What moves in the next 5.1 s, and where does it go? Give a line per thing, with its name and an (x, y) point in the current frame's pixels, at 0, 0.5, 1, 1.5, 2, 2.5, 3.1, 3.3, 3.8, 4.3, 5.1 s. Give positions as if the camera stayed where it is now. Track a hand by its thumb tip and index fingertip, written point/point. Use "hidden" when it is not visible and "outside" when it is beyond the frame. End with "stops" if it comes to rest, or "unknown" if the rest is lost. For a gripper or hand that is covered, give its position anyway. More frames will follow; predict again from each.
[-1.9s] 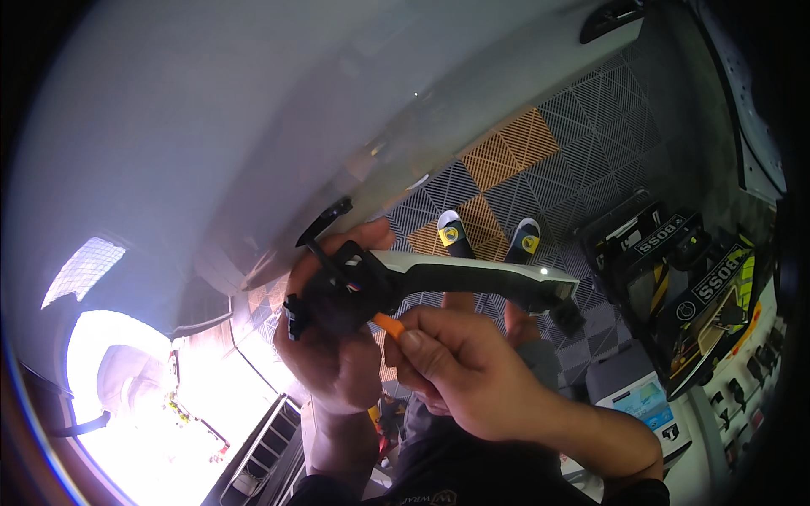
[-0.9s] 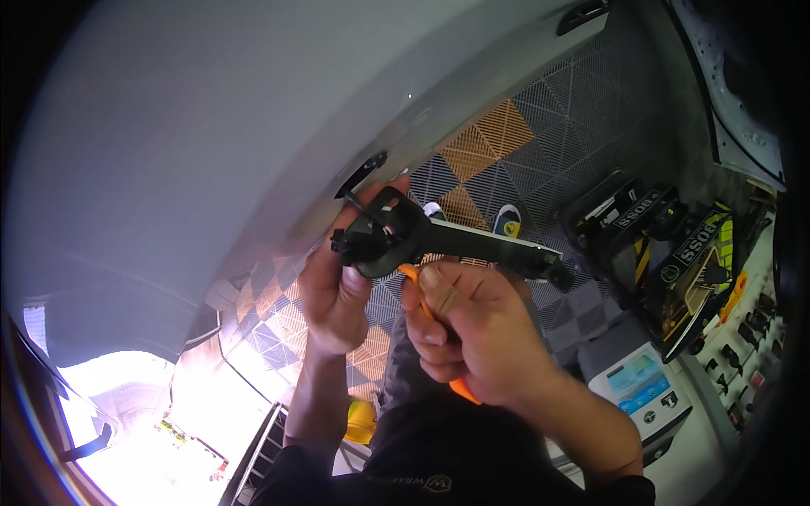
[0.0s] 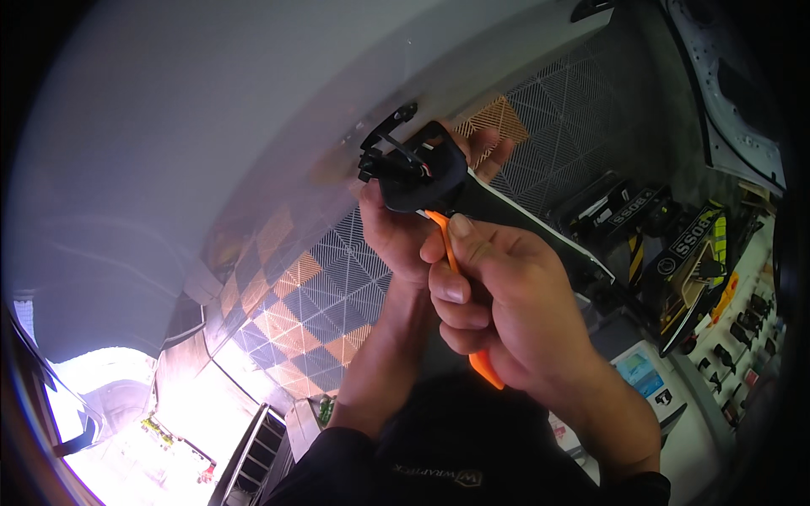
black and white car door handle: (478, 205) (478, 212) (467, 219) (484, 213) (486, 202) (482, 197) (480, 190) (479, 187) (482, 194) (488, 202) (514, 187)
orange plastic pry tool: (457, 285) (453, 289) (510, 245) (508, 183) (491, 185) (490, 187) (488, 187) (486, 189) (494, 189) (495, 194) (484, 289)
left hand: (361, 212)/(435, 122) (434, 247)/(448, 136) (351, 198)/(418, 151) (347, 201)/(397, 154) (417, 231)/(382, 147) (414, 235)/(381, 145) (413, 225)/(385, 143) (420, 216)/(384, 142) (415, 232)/(411, 139) (411, 215)/(425, 136) (417, 208)/(428, 136)
right hand: (461, 215)/(435, 255) (453, 233)/(444, 268) (477, 257)/(473, 252) (463, 237)/(470, 166) (497, 229)/(506, 195) (499, 221)/(512, 190) (500, 213)/(511, 187) (503, 216)/(511, 189) (504, 218)/(513, 188) (500, 219)/(512, 187) (471, 222)/(441, 250)

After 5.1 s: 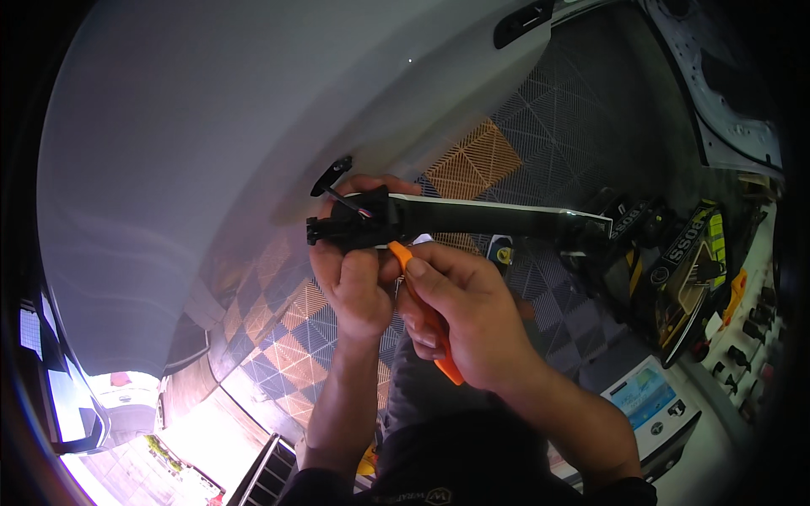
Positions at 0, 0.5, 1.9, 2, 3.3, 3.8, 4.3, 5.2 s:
black and white car door handle: (456, 216) (455, 226) (438, 239) (439, 240) (440, 229) (445, 227) (444, 228) (437, 230)
orange plastic pry tool: (428, 311) (432, 304) (405, 307) (405, 307) (406, 322) (413, 323) (404, 327) (406, 320)
left hand: (368, 243)/(373, 179) (368, 249)/(376, 180) (370, 246)/(391, 190) (371, 246)/(391, 191) (364, 250)/(377, 190) (367, 247)/(380, 190) (362, 265)/(377, 195) (356, 262)/(371, 192)
right hand: (412, 252)/(387, 278) (413, 251)/(400, 284) (410, 254)/(392, 285) (408, 256)/(389, 286) (399, 273)/(378, 298) (398, 275)/(380, 302) (386, 276)/(371, 305) (389, 265)/(373, 298)

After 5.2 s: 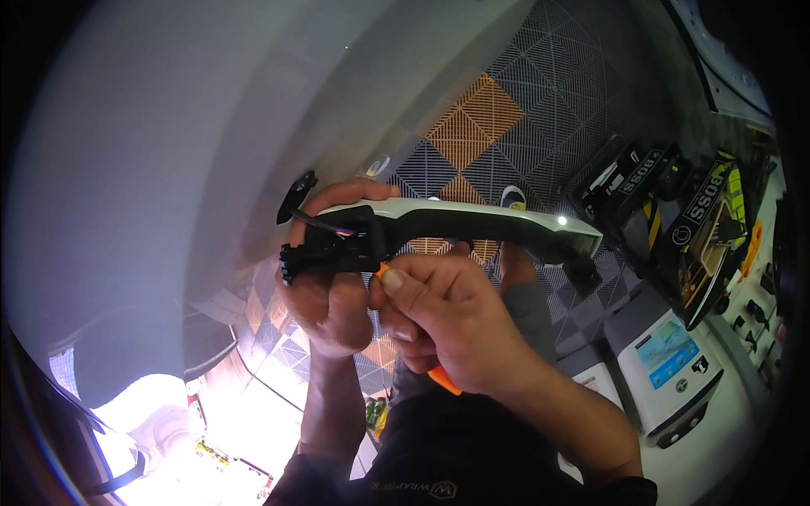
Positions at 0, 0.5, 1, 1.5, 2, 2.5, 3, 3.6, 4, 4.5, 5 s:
black and white car door handle: (437, 220) (438, 219) (439, 215) (440, 207) (431, 238) (416, 207) (456, 225) (457, 226) (453, 219) (457, 210) (462, 202)
orange plastic pry tool: (413, 326) (398, 337) (389, 343) (409, 376) (379, 345) (392, 322) (360, 325) (400, 336) (392, 337) (389, 317) (391, 254)
left hand: (353, 268)/(357, 188) (355, 271)/(358, 186) (350, 273)/(357, 186) (317, 267)/(361, 170) (304, 244)/(363, 172) (327, 208)/(406, 145) (310, 197)/(410, 146) (297, 202)/(409, 178) (303, 205)/(392, 148) (302, 206)/(385, 150) (302, 223)/(393, 160)
right hand: (388, 269)/(375, 306) (376, 286)/(367, 322) (371, 278)/(364, 319) (375, 257)/(351, 287) (375, 266)/(335, 278) (391, 259)/(353, 285) (367, 247)/(342, 277) (395, 240)/(359, 284) (377, 250)/(362, 288) (378, 254)/(364, 285) (377, 261)/(359, 263)

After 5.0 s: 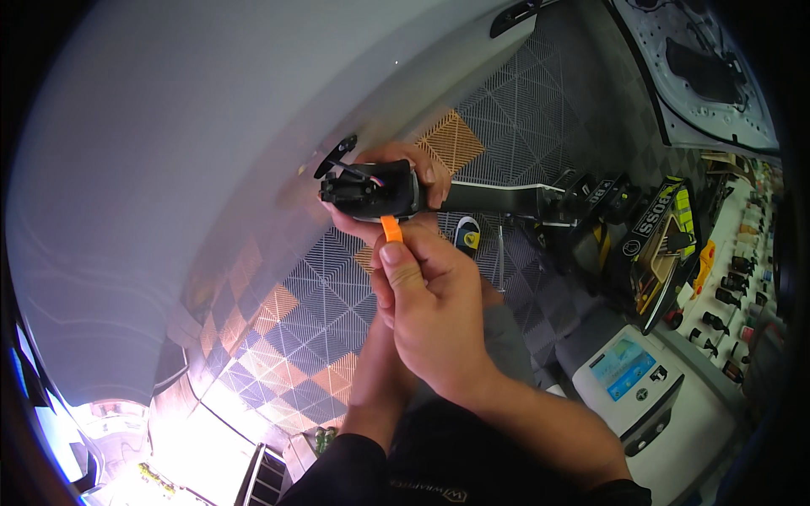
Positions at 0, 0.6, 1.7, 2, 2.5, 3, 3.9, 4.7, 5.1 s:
black and white car door handle: (458, 197) (451, 199) (425, 249) (420, 253) (436, 241) (414, 225) (434, 206) (439, 227) (433, 228)
orange plastic pry tool: (394, 240) (387, 248) (585, 383) (600, 399) (465, 213) (475, 189) (539, 113) (426, 323) (412, 330)
left hand: (305, 209)/(404, 156) (304, 223)/(392, 172) (283, 226)/(359, 192) (310, 201)/(376, 182) (295, 214)/(371, 170) (350, 261)/(354, 195) (362, 245)/(355, 177) (338, 260)/(339, 195) (340, 268)/(332, 198)
right hand: (381, 246)/(361, 249) (375, 243)/(357, 275) (573, 392)/(562, 384) (591, 406)/(586, 398) (443, 267)/(443, 252) (468, 248)/(468, 222) (537, 144)/(520, 130) (400, 261)/(379, 300) (385, 267)/(364, 301)

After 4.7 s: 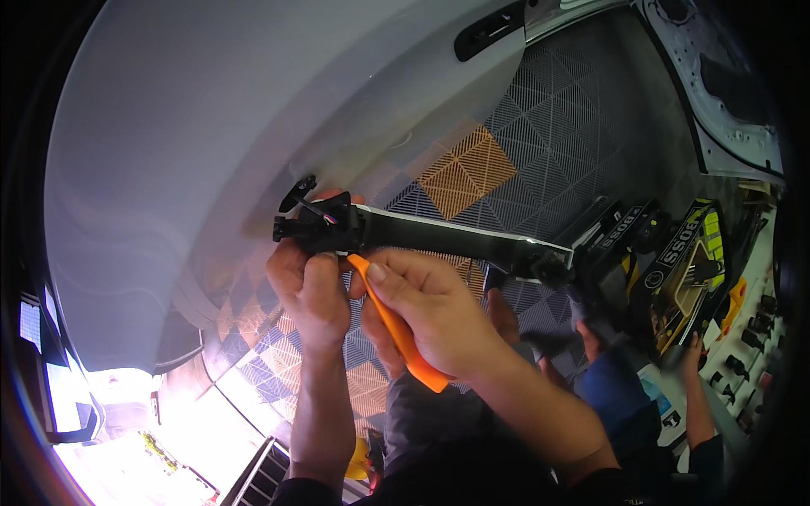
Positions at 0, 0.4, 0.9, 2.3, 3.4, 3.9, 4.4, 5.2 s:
black and white car door handle: (428, 234) (420, 235) (418, 236) (428, 231) (420, 270) (420, 273) (424, 268) (424, 267)
orange plastic pry tool: (395, 324) (378, 328) (368, 331) (353, 326) (328, 338) (332, 342) (323, 329) (319, 324)
left hand: (326, 256)/(335, 196) (325, 263)/(328, 199) (325, 264)/(328, 199) (334, 254)/(336, 195) (273, 229)/(361, 194) (325, 252)/(354, 196) (304, 233)/(364, 193) (348, 249)/(382, 212)
right hand: (376, 261)/(354, 296) (359, 264)/(338, 294) (357, 261)/(338, 292) (371, 264)/(335, 296) (331, 295)/(311, 306) (340, 295)/(311, 309) (322, 306)/(301, 306) (316, 296)/(297, 305)

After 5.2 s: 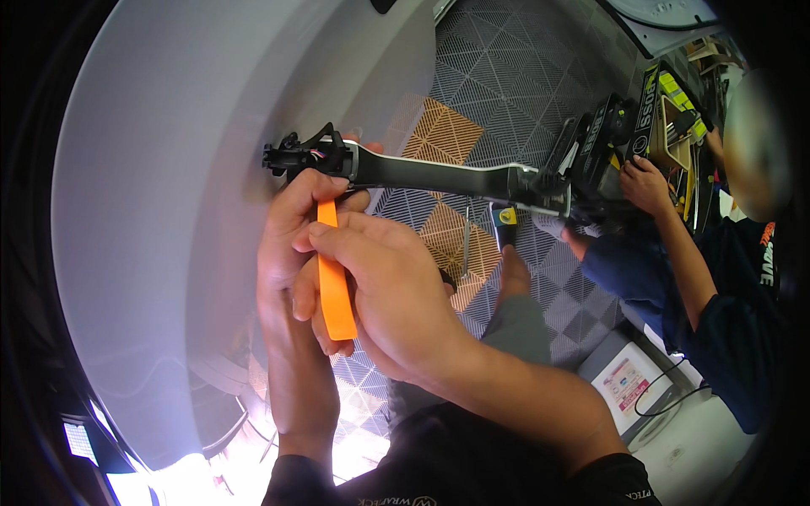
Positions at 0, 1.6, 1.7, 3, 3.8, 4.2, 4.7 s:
black and white car door handle: (415, 173) (348, 194) (351, 191) (375, 190) (410, 145) (398, 142) (419, 143)
orange plastic pry tool: (332, 268) hidden hidden (278, 248) (333, 234) (378, 186) (339, 200)
red plastic pry tool: hidden (617, 129) (617, 129) (630, 133) (482, 360) (498, 210) (415, 272)
left hand: (335, 177)/(357, 143) (289, 165)/(300, 142) (291, 164)/(301, 142) (282, 183)/(301, 151) (328, 137)/(362, 120) (338, 117)/(365, 123) (331, 120)/(367, 123)
right hand: (317, 227)/(300, 249) (654, 170)/(653, 178) (653, 168)/(653, 177) (628, 139)/(626, 143) (429, 354)/(411, 299) (445, 183)/(425, 146) (388, 254)/(385, 228)

